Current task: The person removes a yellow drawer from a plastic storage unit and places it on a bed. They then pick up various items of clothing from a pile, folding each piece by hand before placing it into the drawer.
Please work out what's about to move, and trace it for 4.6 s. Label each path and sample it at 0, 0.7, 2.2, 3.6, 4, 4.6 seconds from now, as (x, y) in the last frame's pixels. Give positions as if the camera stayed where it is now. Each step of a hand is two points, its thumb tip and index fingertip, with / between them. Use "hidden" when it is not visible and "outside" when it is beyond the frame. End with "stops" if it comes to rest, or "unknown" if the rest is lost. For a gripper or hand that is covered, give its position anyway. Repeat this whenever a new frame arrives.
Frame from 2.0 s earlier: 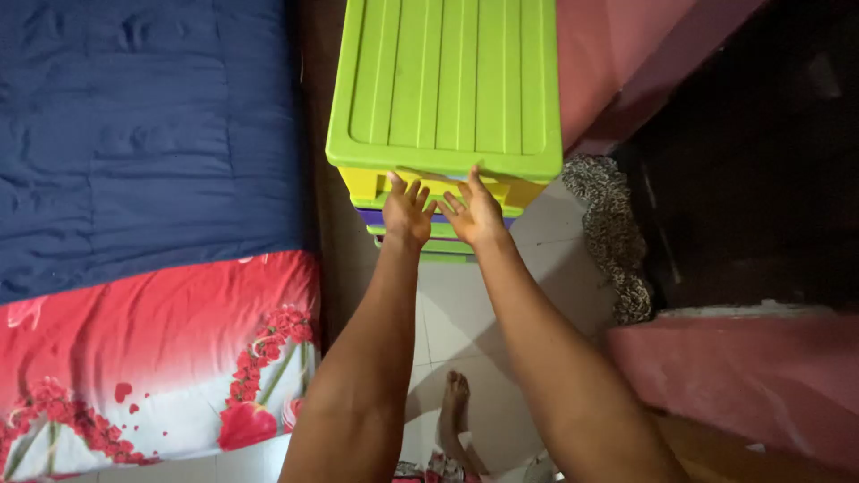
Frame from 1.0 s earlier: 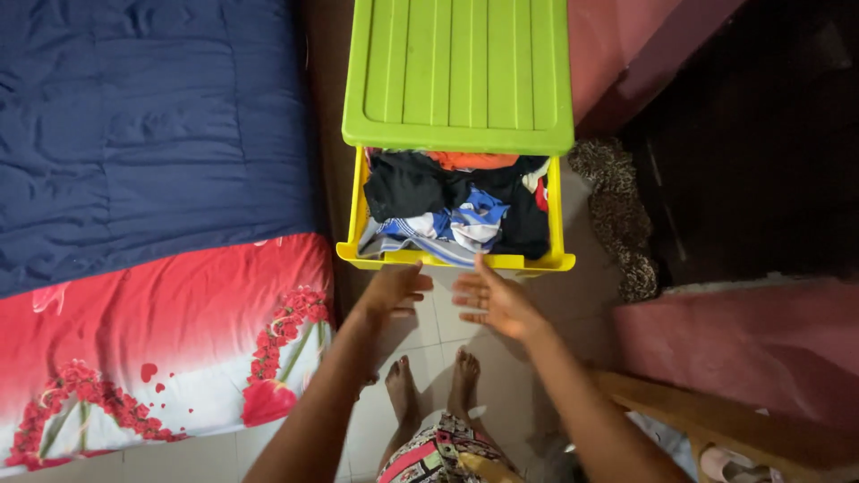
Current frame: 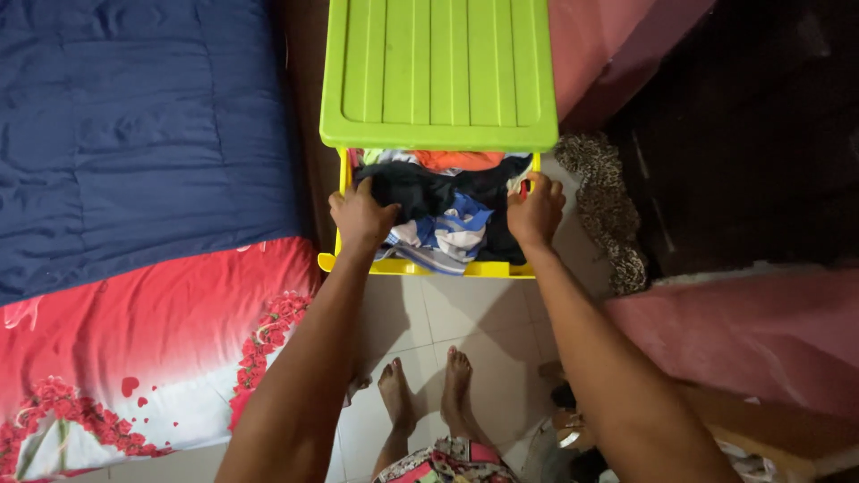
yellow plastic drawer: (443, 204) (454, 222) (433, 257) (52, 328) (31, 339) outside
pile of mixed clothes: (443, 208) (450, 228) (434, 254) (114, 298) (94, 306) outside
left hand: (396, 207)/(368, 177) (412, 209)/(393, 176) (384, 233)/(356, 232) outside/(11, 284) outside/(4, 294) (22, 255)/(13, 242)
right hand: (513, 194)/(531, 174) (473, 192)/(483, 148) (510, 233)/(530, 237) (278, 214)/(286, 217) (221, 221)/(230, 222) (38, 235)/(63, 241)

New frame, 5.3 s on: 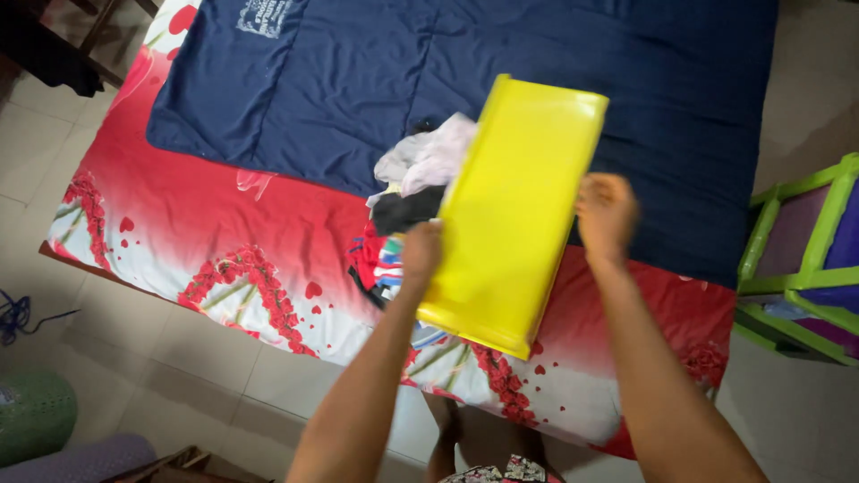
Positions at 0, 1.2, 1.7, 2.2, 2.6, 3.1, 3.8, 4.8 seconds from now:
yellow plastic drawer: (513, 215) (491, 144) (622, 92) (708, 208) (700, 249) (683, 252) (717, 277) (717, 277)
pile of mixed clothes: (409, 215) (474, 218) stops
dark grey floral garment: hidden hidden (385, 213) (385, 213) (385, 213) (385, 213) (420, 217) (489, 129)
left hand: (436, 227)/(436, 230) (372, 202)/(380, 218) (496, 127)/(472, 142) (696, 305)/(690, 279) (532, 285)/(522, 262) (533, 304)/(523, 290) (449, 242)/(448, 241) (472, 83)/(459, 82)
right hand: (584, 180)/(583, 181) (531, 206)/(552, 174) (711, 171)/(723, 166) (688, 254)/(721, 233) (710, 321)/(735, 293) (704, 327)/(718, 297) (489, 257)/(484, 254) (547, 90)/(545, 86)

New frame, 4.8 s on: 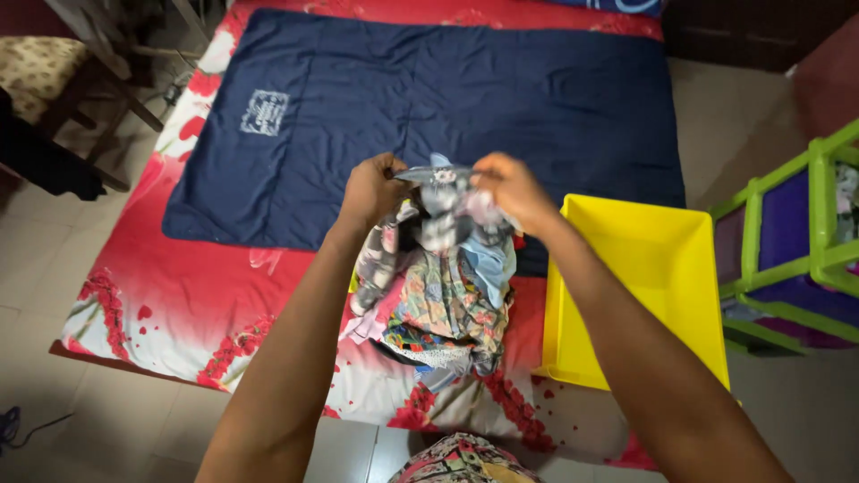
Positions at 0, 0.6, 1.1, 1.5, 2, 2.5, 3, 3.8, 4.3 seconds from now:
dark grey floral garment: (432, 212) (461, 228) (492, 164) (500, 189) (455, 223) (458, 220) (451, 181) (455, 179) (451, 194)
left hand: (415, 180)/(405, 179) (474, 192)/(481, 185) (473, 197)/(475, 176) (395, 180)/(398, 186) (373, 155)/(415, 172) (404, 165)/(427, 188) (337, 130)/(342, 139) (305, 126)/(311, 135) (337, 154)/(327, 139)
right hand: (472, 181)/(470, 178) (495, 146)/(482, 137) (572, 97)/(564, 79) (608, 94)/(600, 95) (521, 158)/(484, 184) (508, 204)/(503, 205) (588, 129)/(585, 133) (626, 115)/(605, 123) (591, 137)/(583, 134)

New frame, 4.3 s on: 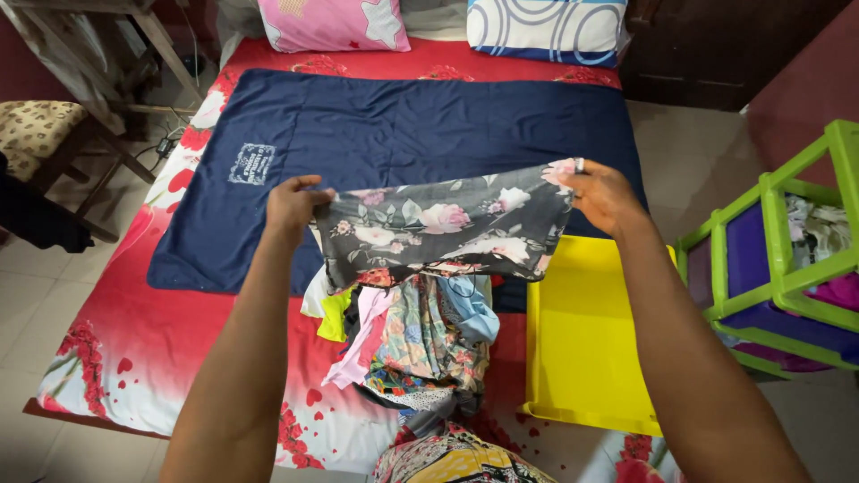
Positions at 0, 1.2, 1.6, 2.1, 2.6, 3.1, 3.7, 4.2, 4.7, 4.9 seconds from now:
dark grey floral garment: (440, 228) (467, 229) (475, 232) (457, 235) (468, 237) (459, 237) (461, 243) (455, 273) (439, 238) (429, 250)
left hand: (331, 197)/(321, 184) (462, 140)/(453, 153) (460, 178)/(462, 124) (436, 213)/(419, 191) (423, 200)/(419, 186) (464, 165)/(459, 177) (456, 238)/(456, 229) (462, 223)/(465, 224) (411, 227)/(440, 217) (383, 233)/(425, 227)
right hand: (563, 170)/(556, 167) (467, 164)/(481, 151) (492, 179)/(495, 139) (520, 200)/(514, 188) (530, 180)/(522, 172) (473, 181)/(472, 179) (482, 156)/(482, 150) (452, 247)/(446, 235) (438, 213)/(433, 217) (450, 218)/(434, 224)

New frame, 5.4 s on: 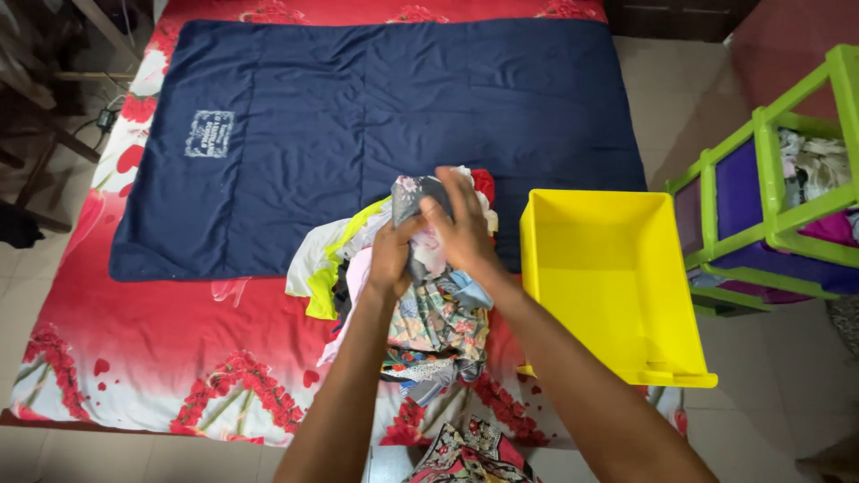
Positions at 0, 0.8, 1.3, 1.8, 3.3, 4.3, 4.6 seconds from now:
dark grey floral garment: (421, 221) (526, 216) (587, 252) (589, 257) (614, 246) stops
pink and white baby dress: hidden (452, 209) (452, 209) (452, 209) (437, 214) (458, 222) (468, 225)
left hand: (424, 216)/(432, 206) (500, 243)/(484, 220) (546, 270)/(543, 264) (567, 281)/(567, 266) (419, 236)/(423, 230) (454, 203)/(441, 209) (466, 220)/(452, 216)
right hand: (427, 204)/(436, 172) (536, 225)/(527, 213) (602, 257)/(602, 251) (604, 271)/(617, 261) (443, 244)/(430, 237) (468, 199)/(457, 190) (472, 191)/(459, 182)

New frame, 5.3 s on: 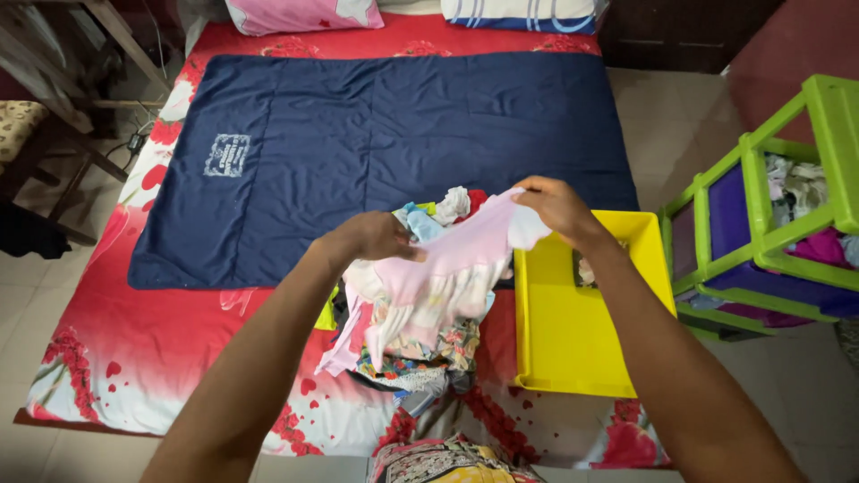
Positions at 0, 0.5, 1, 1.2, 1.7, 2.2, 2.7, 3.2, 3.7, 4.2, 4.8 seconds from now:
pink and white baby dress: (443, 268) (453, 251) (441, 234) (436, 237) (444, 243) (446, 223) (445, 249) (454, 250) (454, 254) (449, 263) (454, 237)
left hand: (425, 259)/(411, 245) (387, 238)/(381, 225) (386, 209)/(384, 204) (390, 199)/(382, 199) (437, 188)/(430, 189) (433, 202)/(417, 179) (441, 198)/(455, 194) (428, 186)/(409, 185) (433, 196)/(433, 197) (442, 214)/(416, 202) (442, 211)/(416, 229)
right hand: (513, 204)/(507, 206) (493, 206)/(496, 205) (509, 192)/(502, 190) (506, 187)/(504, 185) (468, 178)/(477, 173) (461, 182)/(450, 167) (484, 183)/(485, 164) (456, 232)/(458, 193) (457, 247)/(463, 186) (460, 229)/(458, 186) (461, 218)/(466, 179)

